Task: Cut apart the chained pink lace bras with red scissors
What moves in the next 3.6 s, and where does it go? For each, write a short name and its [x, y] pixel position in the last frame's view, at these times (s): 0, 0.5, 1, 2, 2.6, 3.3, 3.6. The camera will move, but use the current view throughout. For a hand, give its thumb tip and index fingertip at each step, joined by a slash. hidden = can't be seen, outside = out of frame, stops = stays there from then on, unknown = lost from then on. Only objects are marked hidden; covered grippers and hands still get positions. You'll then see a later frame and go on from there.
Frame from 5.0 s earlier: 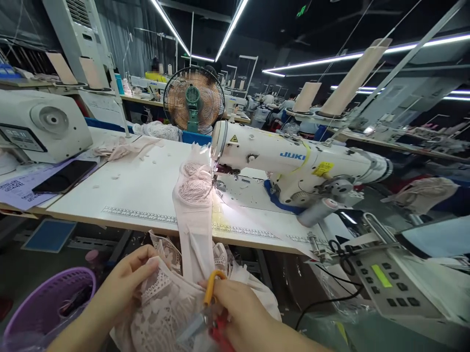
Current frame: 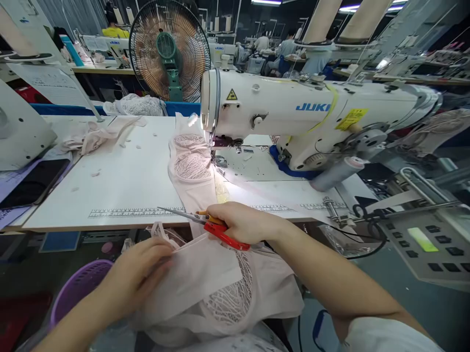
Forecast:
red-handled scissors: [207, 223] [205, 217] [205, 214] [244, 251] [224, 269] [233, 252] [315, 237]
pink lace bra: [202, 288] [214, 285] [223, 280] [209, 286] [191, 292] [219, 315] [211, 297]
left hand: [167, 260]/[175, 257] [200, 238]/[194, 247] [208, 239]/[197, 244] [193, 231]/[188, 240] [189, 235]/[184, 248] [215, 265]/[213, 252] [181, 264]/[186, 263]
right hand: [219, 234]/[223, 227] [214, 235]/[224, 224] [215, 231]/[226, 223] [231, 273]/[244, 258] [217, 290]/[236, 282] [217, 277]/[234, 266] [283, 242]/[290, 248]

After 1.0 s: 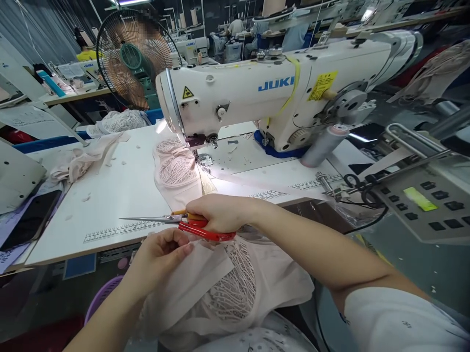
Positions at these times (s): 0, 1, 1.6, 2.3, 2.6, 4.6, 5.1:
red-handled scissors: [182, 221] [228, 250] [211, 272] [211, 255] [292, 223] [227, 280] [231, 279]
pink lace bra: [209, 284] [196, 292] [180, 301] [200, 323] [200, 303] [191, 318] [179, 312]
left hand: [192, 244]/[184, 251] [174, 240]/[174, 249] [172, 244]/[170, 257] [193, 271]/[192, 259] [170, 274]/[178, 272] unknown
right hand: [196, 235]/[204, 226] [216, 275]/[229, 257] [205, 295]/[224, 283] [196, 284]/[213, 269] [263, 234]/[272, 239] [230, 291]/[232, 283] [235, 293]/[237, 286]

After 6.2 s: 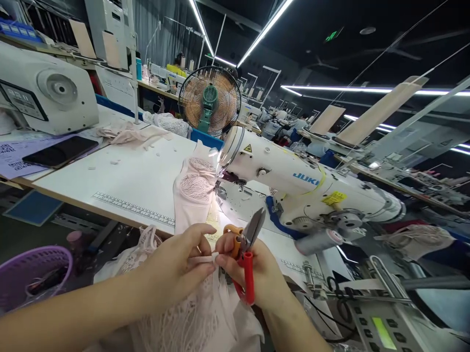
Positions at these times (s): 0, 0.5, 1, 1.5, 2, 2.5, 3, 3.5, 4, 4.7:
red-handled scissors: [245, 252] [245, 257] [243, 248] [229, 273] [226, 281] [224, 280] [235, 277] [224, 284] [230, 278] [221, 307]
pink lace bra: [198, 313] [192, 310] [190, 308] [180, 303] [178, 303] [176, 301] [175, 303] [167, 313] [169, 313] [155, 316]
left hand: [205, 262]/[215, 236] [211, 258]/[201, 279] [213, 259]/[194, 273] [210, 253]/[189, 263] [208, 258]/[198, 265] [208, 256]/[199, 264] [196, 253]/[178, 263] [192, 266]/[187, 280] [191, 263]/[188, 273] [162, 248]/[166, 255]
right hand: [217, 256]/[226, 256] [217, 255]/[228, 258] [215, 246]/[228, 250] [221, 295]/[220, 285] [214, 305]/[228, 294] [211, 289]/[226, 299] [223, 287]/[242, 287] [221, 301]/[245, 293] [218, 293]/[245, 286] [204, 310]/[211, 310]

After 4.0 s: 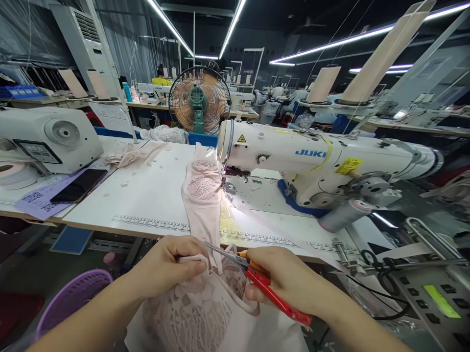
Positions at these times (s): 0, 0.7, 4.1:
red-handled scissors: [251, 273] [249, 302] outside
pink lace bra: [195, 315] [185, 320] [209, 330]
left hand: [207, 265]/[206, 275] [178, 256]/[182, 261] [159, 235]/[154, 244]
right hand: [241, 289]/[267, 278] [233, 307]/[240, 307] [353, 344]/outside

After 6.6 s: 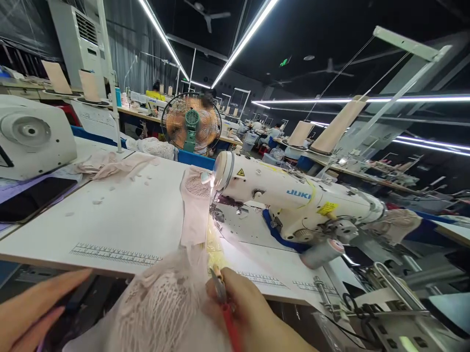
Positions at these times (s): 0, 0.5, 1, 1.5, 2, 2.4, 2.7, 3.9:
red-handled scissors: [222, 301] [193, 350] [193, 268] [180, 269] [171, 259] [165, 259] [163, 260] [191, 332]
pink lace bra: [162, 308] outside outside outside outside outside outside outside
right hand: [205, 308]/[227, 305] outside [196, 282]/[207, 273] [189, 286]/[199, 277] [176, 280]/[192, 265] [174, 277]/[187, 267] [176, 278]/[185, 267] outside/[202, 351]

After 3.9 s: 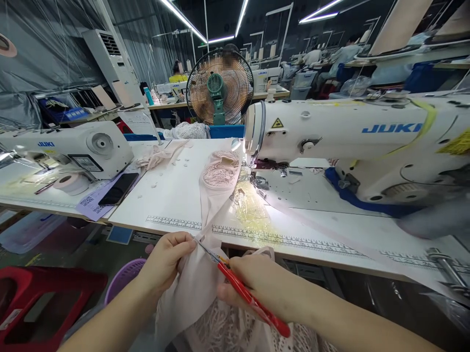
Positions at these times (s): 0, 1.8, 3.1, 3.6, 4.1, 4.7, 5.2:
red-handled scissors: [234, 280] [419, 343] outside [300, 341] [341, 320] [307, 263] [304, 310]
pink lace bra: [202, 303] [273, 348] [237, 331] [234, 327] [249, 349] [257, 342] [241, 334]
left hand: [198, 241]/[189, 255] [248, 341]/[243, 350] [191, 277]/[170, 291] [194, 266]/[192, 239] [246, 276]/[236, 225] [274, 281]/[272, 288] [265, 272]/[251, 277]
right hand: [215, 290]/[246, 296] [347, 323]/[338, 301] outside [302, 350]/[292, 347] [296, 307]/[308, 306] [270, 268]/[283, 266] [300, 349]/[305, 321]

